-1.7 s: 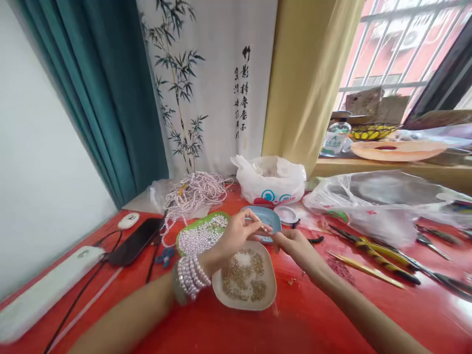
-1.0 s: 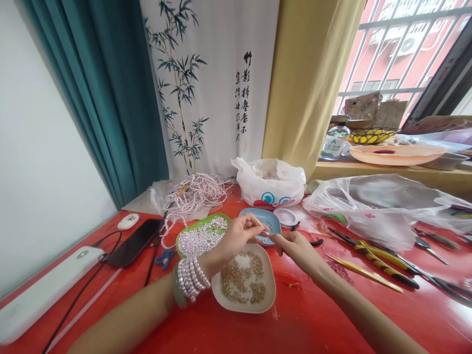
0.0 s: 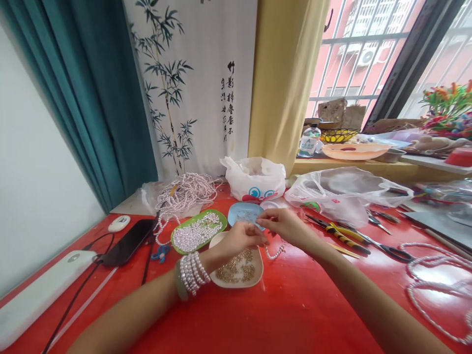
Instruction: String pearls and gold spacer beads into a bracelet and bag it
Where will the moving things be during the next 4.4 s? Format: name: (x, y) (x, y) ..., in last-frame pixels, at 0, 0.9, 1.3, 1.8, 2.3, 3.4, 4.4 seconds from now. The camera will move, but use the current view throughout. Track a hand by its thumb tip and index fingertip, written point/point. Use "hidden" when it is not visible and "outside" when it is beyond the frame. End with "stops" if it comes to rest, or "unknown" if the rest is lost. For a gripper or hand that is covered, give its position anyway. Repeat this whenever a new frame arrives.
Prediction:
strand of pearls and gold spacer beads: (277, 254) (271, 257) (269, 256) (273, 263) (274, 264) (277, 238) (277, 239)
left hand: (272, 240)/(267, 243) (226, 225)/(230, 223) (219, 226)/(222, 226) (214, 222)/(220, 223) (220, 226)/(223, 227) (238, 228)/(238, 227) (243, 237)/(241, 236)
right hand: (259, 221)/(263, 229) (252, 225)/(252, 226) (249, 224)/(251, 231) (246, 231)/(247, 235) (245, 235)/(248, 238) (249, 240)/(249, 245) (242, 239)/(246, 247)

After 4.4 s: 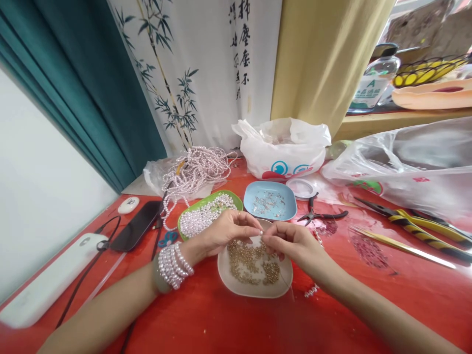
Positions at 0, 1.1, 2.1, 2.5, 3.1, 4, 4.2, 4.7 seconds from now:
strand of pearls and gold spacer beads: (317, 241) (326, 296) (320, 286) (319, 289) (318, 296) (324, 251) (325, 253) (320, 249)
left hand: (263, 233)/(261, 231) (277, 261)/(283, 263) (255, 246)/(261, 252) (257, 256)/(259, 259) (260, 230)/(259, 230) (262, 232)/(259, 231) (263, 234)/(258, 231) (228, 204)/(228, 203)
right hand: (262, 236)/(267, 246) (273, 225)/(268, 243) (270, 226)/(275, 235) (271, 228)/(275, 236) (272, 239)/(276, 247) (270, 244)/(272, 254) (269, 244)/(271, 253) (266, 233)/(270, 246)

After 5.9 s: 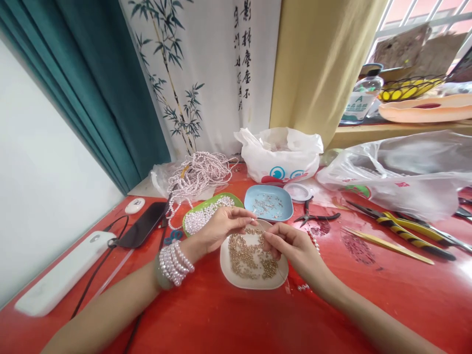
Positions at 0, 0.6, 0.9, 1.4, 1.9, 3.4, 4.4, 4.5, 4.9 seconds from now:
strand of pearls and gold spacer beads: (315, 243) (318, 248) (318, 249) (317, 248) (318, 248) (308, 284) (306, 283) (306, 280) (317, 244)
left hand: (254, 220)/(256, 218) (258, 225)/(256, 224) (258, 227)/(257, 224) (258, 227)/(256, 224) (258, 226)/(256, 224) (258, 223)/(260, 225) (261, 263)/(264, 263) (261, 263)/(263, 263) (261, 238)/(260, 240)

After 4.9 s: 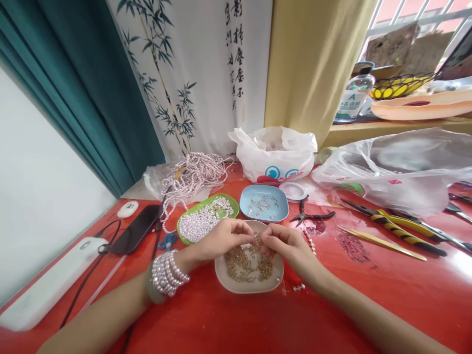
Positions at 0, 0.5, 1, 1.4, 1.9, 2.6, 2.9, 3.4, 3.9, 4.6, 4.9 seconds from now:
strand of pearls and gold spacer beads: (311, 244) (313, 247) (314, 250) (313, 248) (313, 249) (319, 252) (288, 292) (277, 255) (265, 275) (247, 230) (249, 227)
left hand: (256, 240)/(255, 241) (254, 229)/(252, 231) (254, 229)/(252, 231) (253, 230)/(252, 231) (255, 234)/(252, 230) (258, 232)/(255, 237) (233, 195)/(231, 197) (273, 222)/(276, 214) (275, 240)/(274, 233) (223, 187)/(217, 189) (219, 185)/(214, 186)
right hand: (261, 238)/(265, 247) (263, 246)/(265, 256) (264, 247)/(264, 256) (263, 246)/(265, 256) (256, 238)/(260, 250) (256, 239)/(254, 247) (264, 231)/(267, 240) (268, 222)/(267, 223) (269, 219)/(266, 215) (267, 248)/(255, 254) (267, 246)/(256, 251)

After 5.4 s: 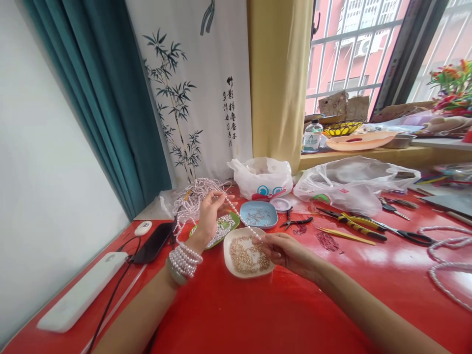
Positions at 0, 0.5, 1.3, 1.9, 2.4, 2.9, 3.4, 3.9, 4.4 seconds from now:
strand of pearls and gold spacer beads: (246, 223) (246, 218) (246, 217) (249, 219) (250, 218) (252, 217) (254, 218) stops
right hand: (259, 240)/(260, 247) (261, 238)/(264, 246) (271, 236)/(267, 242) (268, 240)/(268, 246) (273, 238)/(268, 242) (274, 233)/(277, 242) (276, 237)/(272, 242) (275, 234)/(272, 238) (276, 229)/(274, 238)

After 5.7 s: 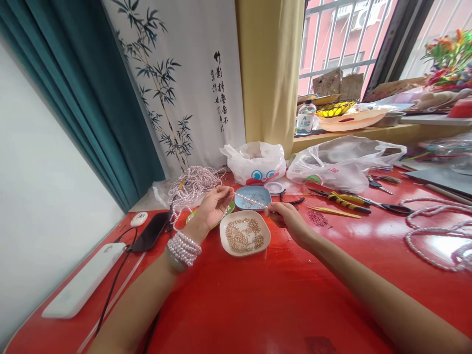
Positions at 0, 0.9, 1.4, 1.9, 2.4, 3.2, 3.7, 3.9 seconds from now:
strand of pearls and gold spacer beads: (254, 202) (257, 207) (260, 208) (260, 210) (263, 213) (279, 237) (279, 238) (277, 240)
left hand: (226, 190)/(226, 189) (232, 194)/(231, 193) (236, 196)/(234, 196) (241, 198)/(237, 199) (244, 202)/(241, 202) (247, 204)/(244, 205) (250, 207)/(247, 207) (250, 208)/(248, 208)
right hand: (268, 208)/(270, 217) (267, 213)/(270, 223) (270, 211)/(269, 222) (268, 213)/(269, 223) (268, 213)/(270, 221) (268, 216)/(268, 223) stops

